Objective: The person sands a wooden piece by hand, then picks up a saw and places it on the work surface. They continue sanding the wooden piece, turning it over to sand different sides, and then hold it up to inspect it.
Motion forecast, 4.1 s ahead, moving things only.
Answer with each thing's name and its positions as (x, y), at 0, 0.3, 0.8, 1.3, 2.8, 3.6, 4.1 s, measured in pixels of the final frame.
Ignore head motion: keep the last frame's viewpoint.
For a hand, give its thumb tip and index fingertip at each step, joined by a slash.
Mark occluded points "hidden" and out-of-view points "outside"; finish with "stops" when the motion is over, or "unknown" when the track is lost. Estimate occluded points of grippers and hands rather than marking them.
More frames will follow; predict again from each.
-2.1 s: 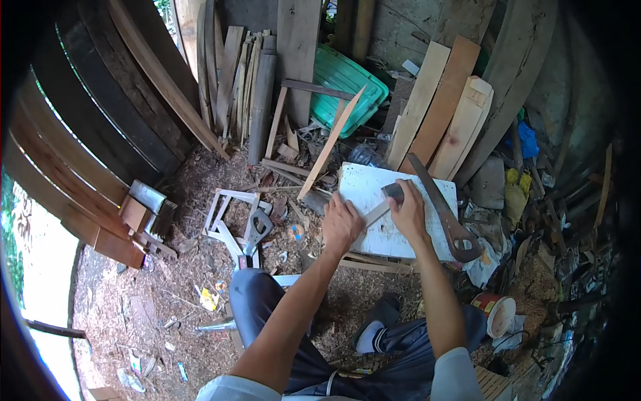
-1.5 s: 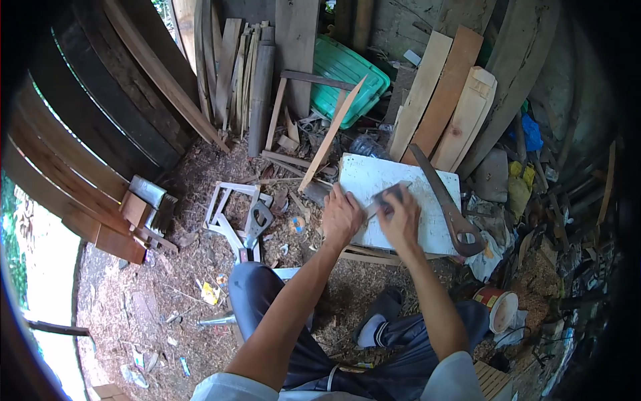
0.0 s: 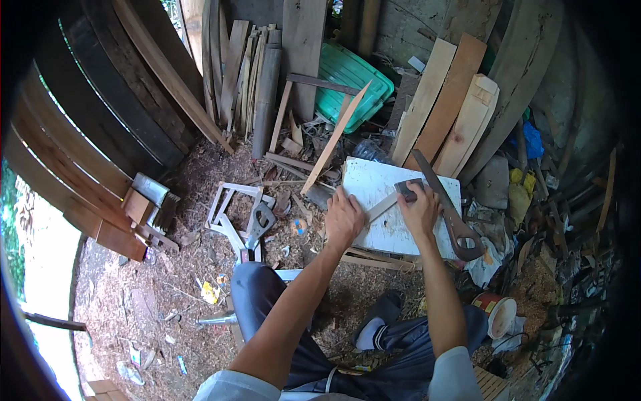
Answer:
dark sanding block: (410, 189) (392, 207) (390, 203) (400, 195) (403, 187) (390, 208) (387, 212)
right hand: (400, 199)/(407, 186) (382, 223)/(390, 206) (381, 214)/(388, 199) (390, 205)/(398, 192) (394, 196)/(402, 183) (382, 222)/(389, 206) (379, 225)/(386, 208)

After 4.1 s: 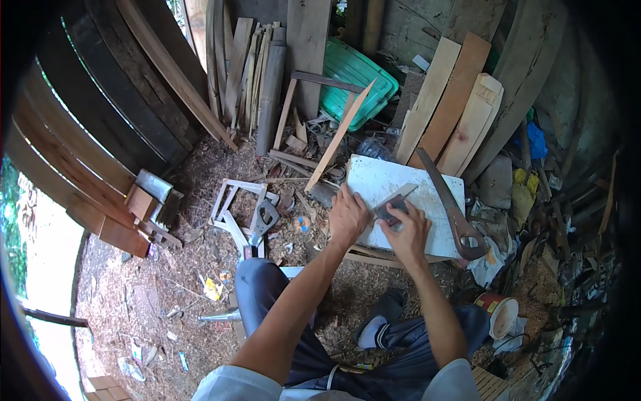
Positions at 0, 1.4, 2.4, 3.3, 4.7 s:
dark sanding block: (392, 210) (397, 196) (413, 187) (405, 194) (396, 203)
right hand: (383, 222)/(390, 206) (389, 205)/(396, 192) (405, 196)/(413, 184) (394, 205)/(402, 192) (388, 212)/(396, 198)

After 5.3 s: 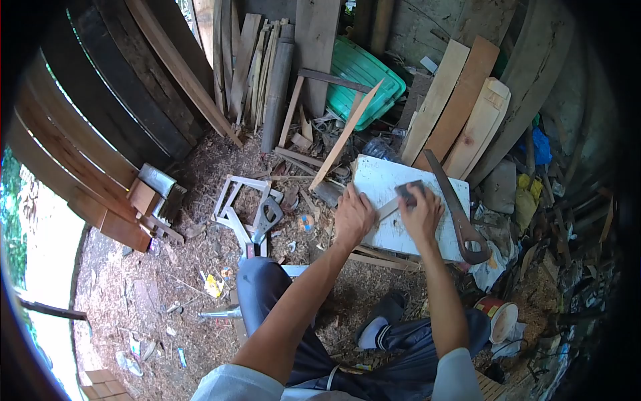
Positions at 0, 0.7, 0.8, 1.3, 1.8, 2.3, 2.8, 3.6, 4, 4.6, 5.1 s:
dark sanding block: (410, 192) (411, 191) (397, 209) (393, 209) (399, 206) (404, 203) (411, 196) (409, 195) (396, 212) stops
right hand: (401, 201)/(409, 189) (402, 200)/(410, 188) (388, 223)/(395, 207) (384, 222)/(390, 208) (389, 218)/(397, 204) (394, 212)/(402, 200) (400, 204)/(409, 192) (399, 205)/(408, 193) (385, 226)/(393, 209) (388, 225)/(395, 210) (388, 221)/(396, 207)

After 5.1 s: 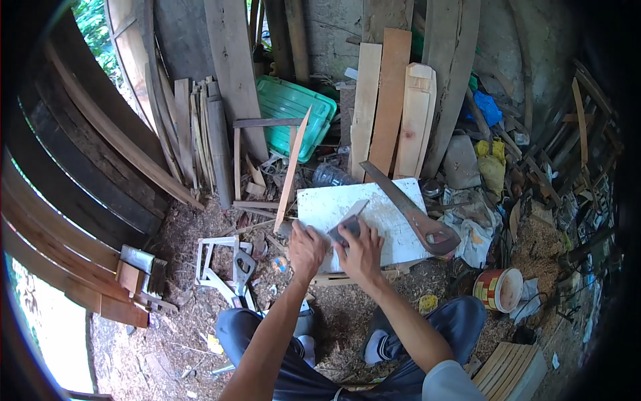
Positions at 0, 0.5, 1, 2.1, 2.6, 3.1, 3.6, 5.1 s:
dark sanding block: (345, 231) (343, 233) (346, 233) (347, 229) (346, 236) (341, 232) (344, 229) (348, 213)
right hand: (338, 245)/(341, 230) (339, 244)/(340, 230) (339, 248)/(343, 233) (341, 243)/(346, 226) (338, 250)/(342, 234) (336, 248)/(338, 232) (340, 243)/(342, 225) (343, 226)/(346, 212)

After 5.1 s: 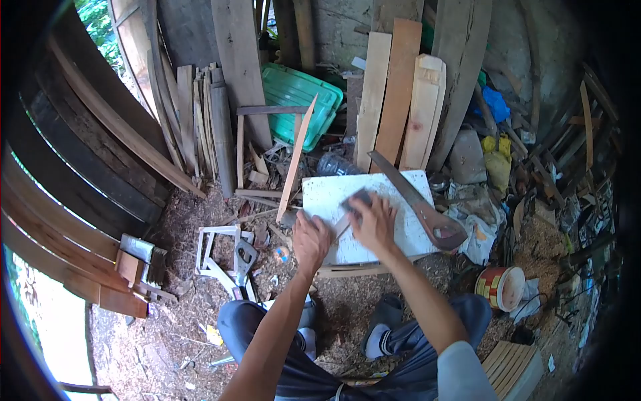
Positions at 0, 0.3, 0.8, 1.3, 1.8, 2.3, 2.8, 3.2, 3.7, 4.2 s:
dark sanding block: (356, 204) (347, 217) (363, 225) (383, 241) stops
thin pale wooden strip: (340, 227) (339, 220) (347, 218) (351, 219) (376, 222) (372, 265) (342, 220) (342, 207) (327, 214) (338, 218)
left hand: (318, 227)/(310, 215) (319, 223)/(309, 215) (322, 215)/(302, 206) (344, 230)/(337, 218) (373, 233)/(366, 226) (382, 232)/(387, 241) (322, 201)/(318, 188) (356, 231)/(349, 198) (316, 197)/(318, 185) (344, 225)/(333, 214)
right hand: (350, 217)/(353, 202) (339, 233)/(342, 218) (353, 239)/(358, 223) (374, 248)/(383, 228) (412, 196)/(405, 176) (409, 196)/(402, 193) (372, 263)/(369, 255) (370, 253)/(377, 242) (342, 269)/(344, 253) (419, 230)/(440, 204)

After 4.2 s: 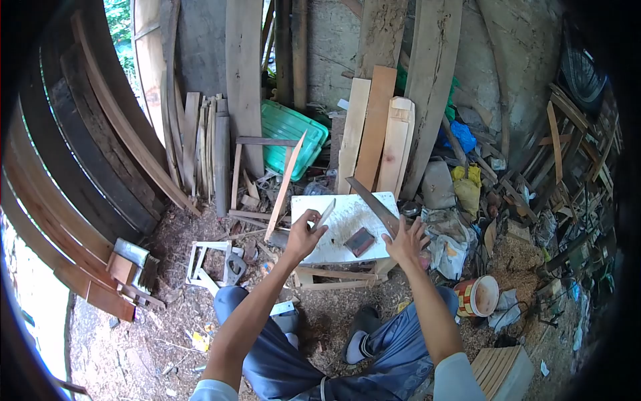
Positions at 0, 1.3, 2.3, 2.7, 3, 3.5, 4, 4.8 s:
dark sanding block: (360, 242) (360, 242) (426, 238) (415, 233) (414, 224) (413, 222) (413, 230) (413, 229)
thin pale wooden strip: (320, 221) (322, 218) (401, 236) stops
left hand: (325, 227)/(317, 218) (330, 216)/(327, 208) (402, 242)/(403, 229) (405, 235)/(403, 219) stops
right hand: (387, 237)/(404, 215) (369, 243)/(352, 230) (428, 238)/(428, 237) (421, 231)/(416, 228) (416, 222)/(413, 218) (416, 220)/(413, 216) (414, 227)/(415, 222) (413, 225)/(414, 223)

